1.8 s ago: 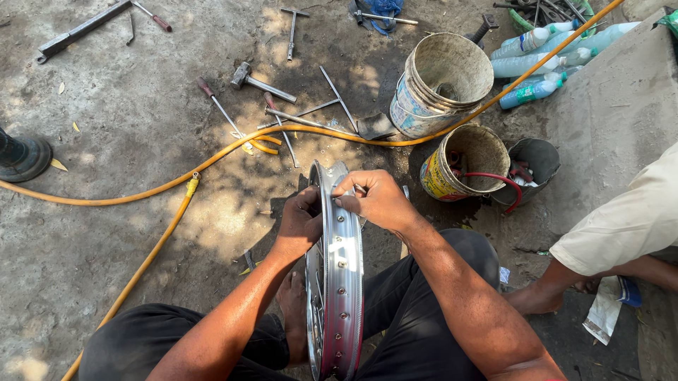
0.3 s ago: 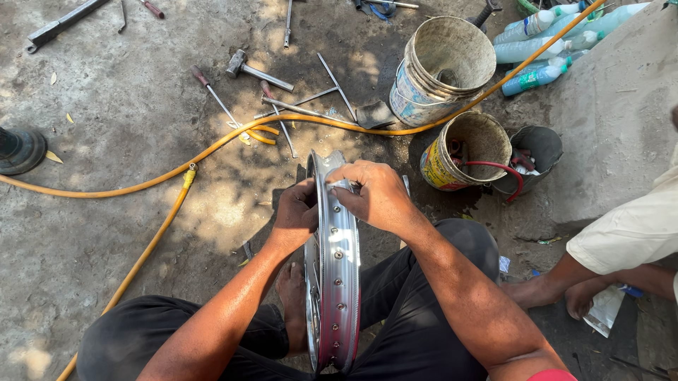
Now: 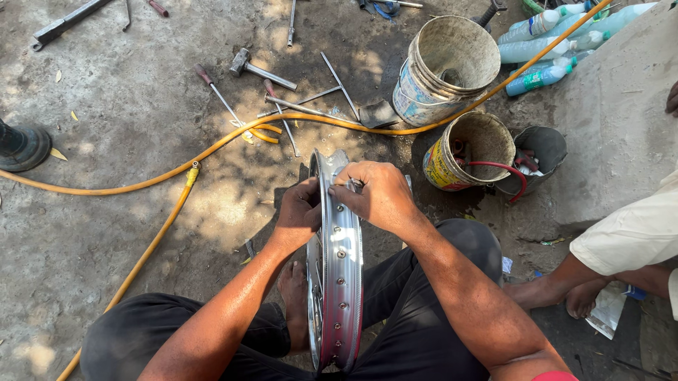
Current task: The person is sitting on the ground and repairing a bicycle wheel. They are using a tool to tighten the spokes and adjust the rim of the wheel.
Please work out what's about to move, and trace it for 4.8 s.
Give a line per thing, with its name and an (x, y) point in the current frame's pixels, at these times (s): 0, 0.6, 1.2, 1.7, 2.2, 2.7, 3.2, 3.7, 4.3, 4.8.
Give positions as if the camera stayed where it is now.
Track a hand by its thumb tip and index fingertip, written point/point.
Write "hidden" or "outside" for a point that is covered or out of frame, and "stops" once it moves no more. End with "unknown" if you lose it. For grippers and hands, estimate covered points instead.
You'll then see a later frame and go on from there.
chrome spoked wheel: (335, 262) (334, 259) (335, 251) (331, 247) (341, 243) stops
small flat metal spoke wrench: (354, 185) (351, 185) (387, 161) (384, 179) (381, 193) (378, 189) (380, 203) (384, 196) (371, 162) hidden
left hand: (334, 197)/(334, 196) (333, 199)/(335, 191) (334, 211)/(336, 205) (282, 183)/(278, 164) (342, 215)/(346, 206) (339, 203)/(344, 196) (342, 203)/(352, 190) (346, 187)/(352, 191) (335, 193)/(342, 186) (344, 194)/(347, 191)
right hand: (337, 196)/(341, 186) (334, 191)/(336, 180) (368, 160)/(371, 161) (380, 204)/(385, 197) (386, 176)/(388, 182) (379, 183)/(371, 190) (385, 199)/(381, 200) (392, 197)/(391, 188) (372, 150)/(368, 149) (370, 212)/(370, 212)

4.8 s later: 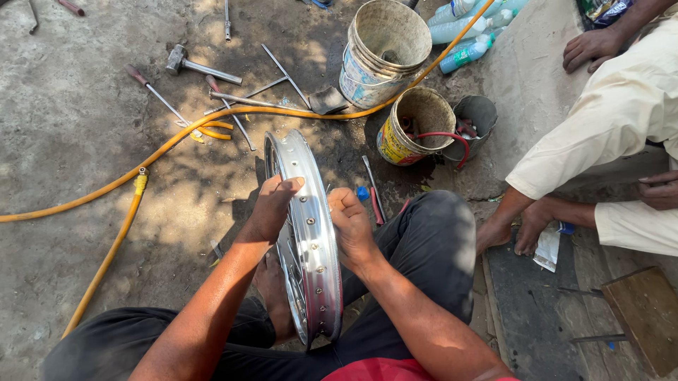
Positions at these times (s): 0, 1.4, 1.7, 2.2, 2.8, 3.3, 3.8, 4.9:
small flat metal spoke wrench: hidden hidden (347, 176) (343, 162) (343, 205) (340, 155) (346, 201) hidden
left hand: (299, 190)/(302, 188) (305, 185)/(318, 189) (307, 186)/(316, 187) (304, 188)/(314, 189) stops
right hand: (326, 204)/(326, 204) (332, 209)/(330, 211) (385, 131)/(369, 134) (331, 161)/(343, 152) (357, 188)/(351, 189) (335, 156)/(336, 148) (340, 205)/(347, 197) (342, 199)/(336, 196)

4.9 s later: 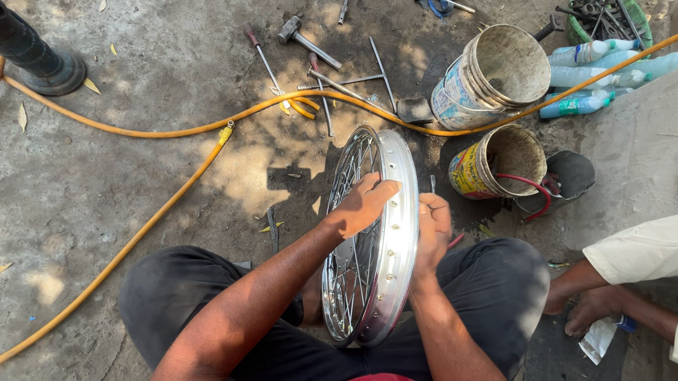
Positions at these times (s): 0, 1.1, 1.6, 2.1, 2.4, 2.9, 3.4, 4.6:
chrome spoked wheel: (370, 236) (378, 218) (377, 230) (375, 227) (376, 235) (371, 235) (367, 235) (373, 241)
small flat metal spoke wrench: hidden hidden (426, 184) (419, 174) (414, 168) (426, 185) hidden (437, 178)
left hand: (394, 192)/(396, 189) (401, 184)/(399, 191) (392, 183)/(394, 191) (392, 180)/(398, 190) (395, 183)/(397, 189) (393, 178)/(396, 182) (391, 181)/(395, 190) (390, 200)/(399, 190)
right hand: (428, 203)/(421, 199) (423, 217)/(420, 220) (431, 177)/(436, 179) (417, 208)/(424, 216) (421, 148)/(424, 145) (431, 182)/(438, 178) (407, 215)/(415, 229) (430, 175)/(445, 168)

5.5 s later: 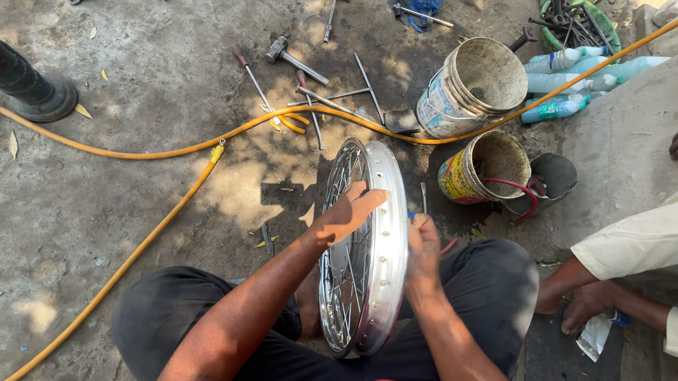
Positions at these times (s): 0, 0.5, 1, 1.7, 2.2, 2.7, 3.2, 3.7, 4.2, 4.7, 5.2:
chrome spoked wheel: (362, 247) (365, 244) (365, 241) (370, 239) (373, 239) (375, 238) (369, 241) (365, 245) (366, 244) (365, 245) (362, 260)
left hand: (381, 195)/(381, 198) (369, 179)/(381, 188) (383, 209)/(382, 197) (377, 200)/(375, 195) (383, 200)/(387, 190) (382, 204)/(381, 195) (377, 201)/(381, 192) (374, 198)/(378, 196) (381, 198)/(382, 194) (374, 185)/(382, 196) (390, 221)/(393, 218)
right hand: (406, 218)/(408, 224) (409, 165)/(416, 154) (418, 172)/(418, 163) (412, 170)/(410, 164) (411, 169)/(408, 165) (411, 168)/(407, 164) (425, 164)/(413, 175) (407, 207)/(405, 210) (411, 185)/(415, 176) (406, 158)/(400, 159) (416, 187)/(426, 176)

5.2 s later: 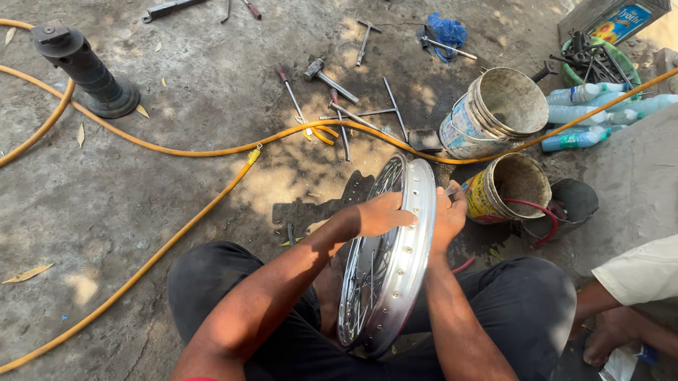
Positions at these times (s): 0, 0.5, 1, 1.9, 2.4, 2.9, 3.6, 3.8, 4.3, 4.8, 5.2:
chrome spoked wheel: (386, 254) (329, 241) (316, 236) (327, 209) stops
small flat metal spoke wrench: (449, 192) (349, 191) (315, 231) (325, 201) (337, 177) (322, 188) hidden hidden hidden hidden hidden
left hand: (414, 219)/(417, 218) (308, 199)/(315, 209) (293, 183)/(299, 187) (299, 170)/(307, 177) (299, 171)/(304, 169) (300, 171)/(305, 170) (297, 170)/(302, 171) (300, 167)/(305, 167) (302, 169)/(305, 165) (297, 170)/(289, 176) (299, 187)/(303, 171)
right hand: (441, 191)/(451, 182) (343, 186)/(351, 188) (309, 228)/(313, 215) (322, 195)/(328, 191) (338, 178)/(336, 175) (324, 183)/(312, 181) (311, 182)/(300, 184) (309, 186)/(300, 184) (311, 181)/(297, 179) (309, 180)/(296, 185) (308, 183)/(298, 189)

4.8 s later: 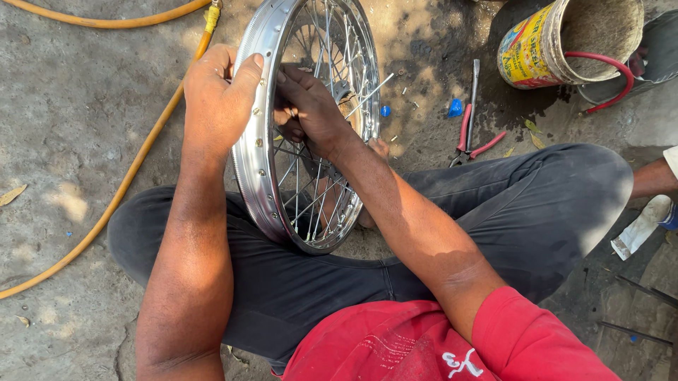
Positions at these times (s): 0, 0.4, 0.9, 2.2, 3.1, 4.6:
left hand: (257, 57)/(248, 68) (258, 94)/(259, 67) (257, 96)/(258, 72) (257, 93)/(253, 79) (251, 94)/(250, 79) (247, 94)/(246, 79)

